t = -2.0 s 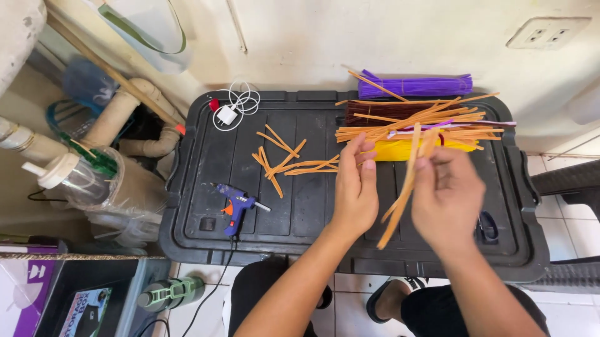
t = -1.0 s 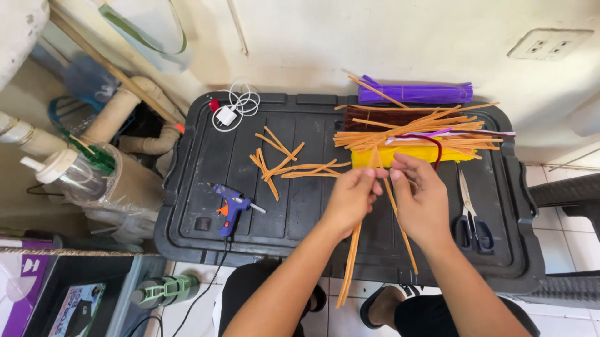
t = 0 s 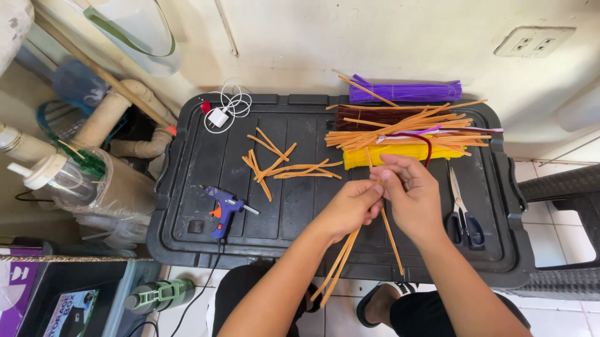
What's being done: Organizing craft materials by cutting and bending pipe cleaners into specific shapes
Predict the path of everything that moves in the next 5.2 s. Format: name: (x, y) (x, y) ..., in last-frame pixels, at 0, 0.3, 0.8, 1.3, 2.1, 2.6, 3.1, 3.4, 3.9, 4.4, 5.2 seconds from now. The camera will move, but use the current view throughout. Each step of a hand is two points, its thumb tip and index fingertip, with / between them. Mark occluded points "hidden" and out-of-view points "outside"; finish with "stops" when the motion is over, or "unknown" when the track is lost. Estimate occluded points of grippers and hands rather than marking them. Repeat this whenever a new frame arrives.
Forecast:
pair of orange pipe cleaners: (352, 238) (345, 231) (353, 189) (359, 191) (357, 183) (360, 193) (367, 207) (369, 211) (367, 209) (365, 209) (373, 201)
left hand: (380, 186)/(385, 203) (375, 186)/(382, 197) (344, 158)/(360, 162) (358, 168)/(362, 183) (355, 174)/(368, 188) (359, 178)/(372, 196) (371, 184)/(375, 206) (373, 184)/(380, 201) (372, 185)/(375, 206) (369, 184)/(373, 205) (372, 190)/(372, 206)
right hand: (385, 172)/(381, 156) (383, 178)/(377, 164) (364, 190)/(365, 170) (371, 197)/(358, 180) (383, 179)/(378, 171) (380, 179)/(376, 171) (387, 185)/(379, 181) (390, 178)/(385, 174) (388, 177)/(383, 174) (385, 178)/(381, 175) (384, 183)/(380, 175)

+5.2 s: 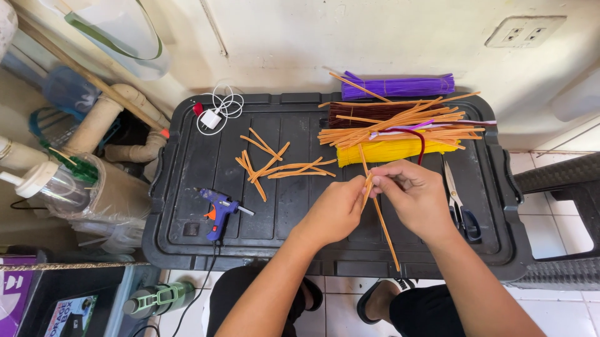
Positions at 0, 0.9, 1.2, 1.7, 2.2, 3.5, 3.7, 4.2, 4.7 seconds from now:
pair of orange pipe cleaners: (364, 198) (356, 221) (354, 205) (361, 177) (318, 184) stops
left hand: (363, 187)/(363, 203) (365, 187)/(383, 197) (364, 171)/(369, 193) (357, 174)/(370, 179) (297, 154)/(308, 159) (297, 147)/(304, 152) (294, 145)/(300, 151) (297, 145)/(301, 152) (307, 145)/(311, 150)
right hand: (375, 180)/(370, 171) (378, 181)/(373, 183) (374, 178)/(369, 172) (370, 178)/(366, 164) (336, 197)/(326, 198) (329, 213)/(324, 210) (325, 214)/(323, 216) (323, 222)/(325, 224) (329, 218)/(330, 220)

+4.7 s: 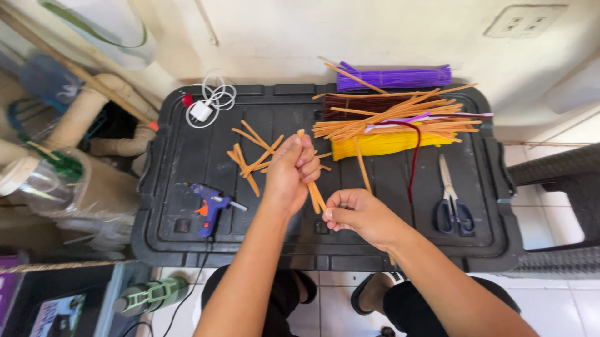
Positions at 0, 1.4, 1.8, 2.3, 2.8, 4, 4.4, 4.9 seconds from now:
pair of orange pipe cleaners: (310, 180) (319, 168) (310, 172) (314, 176) (313, 176) (303, 170) (302, 170) (307, 171)
left hand: (300, 139)/(305, 145) (294, 135)/(305, 140) (285, 132)/(294, 136) (293, 133)/(302, 138) (294, 134)/(302, 138) (278, 133)/(291, 135) (270, 135)/(285, 137) (281, 136)/(297, 140)
right hand: (324, 215)/(325, 216) (329, 199)/(331, 199) (324, 199)/(325, 197) (327, 205)/(326, 206) (327, 206)/(325, 205) (323, 200)/(321, 198) (320, 201)/(317, 200) (325, 200)/(322, 200)

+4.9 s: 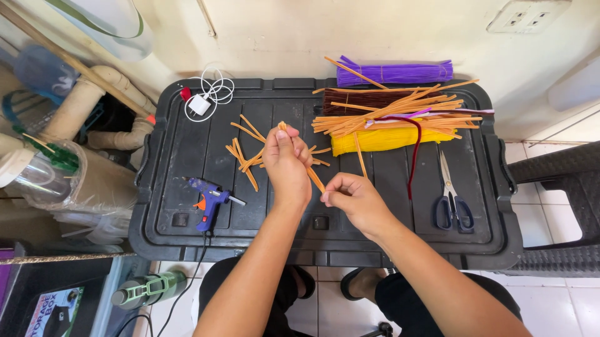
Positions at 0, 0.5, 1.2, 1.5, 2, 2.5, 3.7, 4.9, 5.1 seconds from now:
pair of orange pipe cleaners: (307, 167) (287, 150) stops
single orange pipe cleaner: (365, 174) (374, 195) (324, 189) (336, 189) (330, 182) (338, 162) (367, 168) (304, 172) (306, 172)
left hand: (280, 131)/(296, 135) (268, 131)/(271, 122) (286, 132)/(305, 129) (319, 138)/(340, 132) (315, 141)/(335, 134) (337, 150)/(353, 162) (362, 167)/(368, 193) (281, 141)/(290, 139) (277, 139)/(291, 138)
right hand: (324, 196)/(321, 196) (355, 195)/(358, 183) (324, 203)/(318, 196) (342, 174)/(334, 192) (334, 194)/(333, 208) (368, 165)/(364, 154) (370, 163)/(370, 151) (329, 199)/(325, 195) (321, 204)/(326, 190)

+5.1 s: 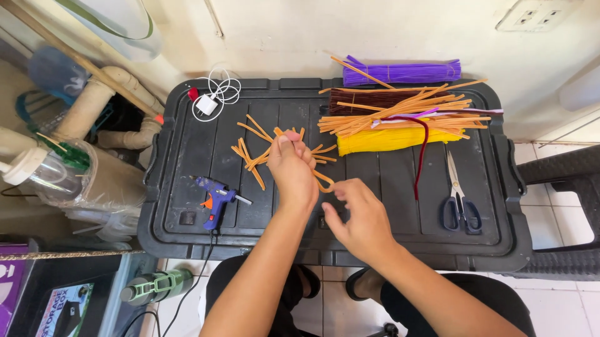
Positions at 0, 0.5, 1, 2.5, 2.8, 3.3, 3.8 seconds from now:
single orange pipe cleaner: (314, 172) (319, 173) (316, 172) (332, 148) (336, 153) (377, 169) (365, 186)
left hand: (283, 139)/(297, 139) (288, 142)/(303, 142) (287, 141)/(301, 142) (316, 132)/(329, 123) (326, 144)/(300, 120) (373, 169)/(376, 172) (365, 168)/(368, 175)
right hand: (327, 205)/(332, 190) (333, 193)/(338, 188) (333, 193)/(334, 195) (354, 185)/(356, 193) (352, 189)/(356, 198) (385, 165)/(383, 168) (378, 167)/(376, 168)

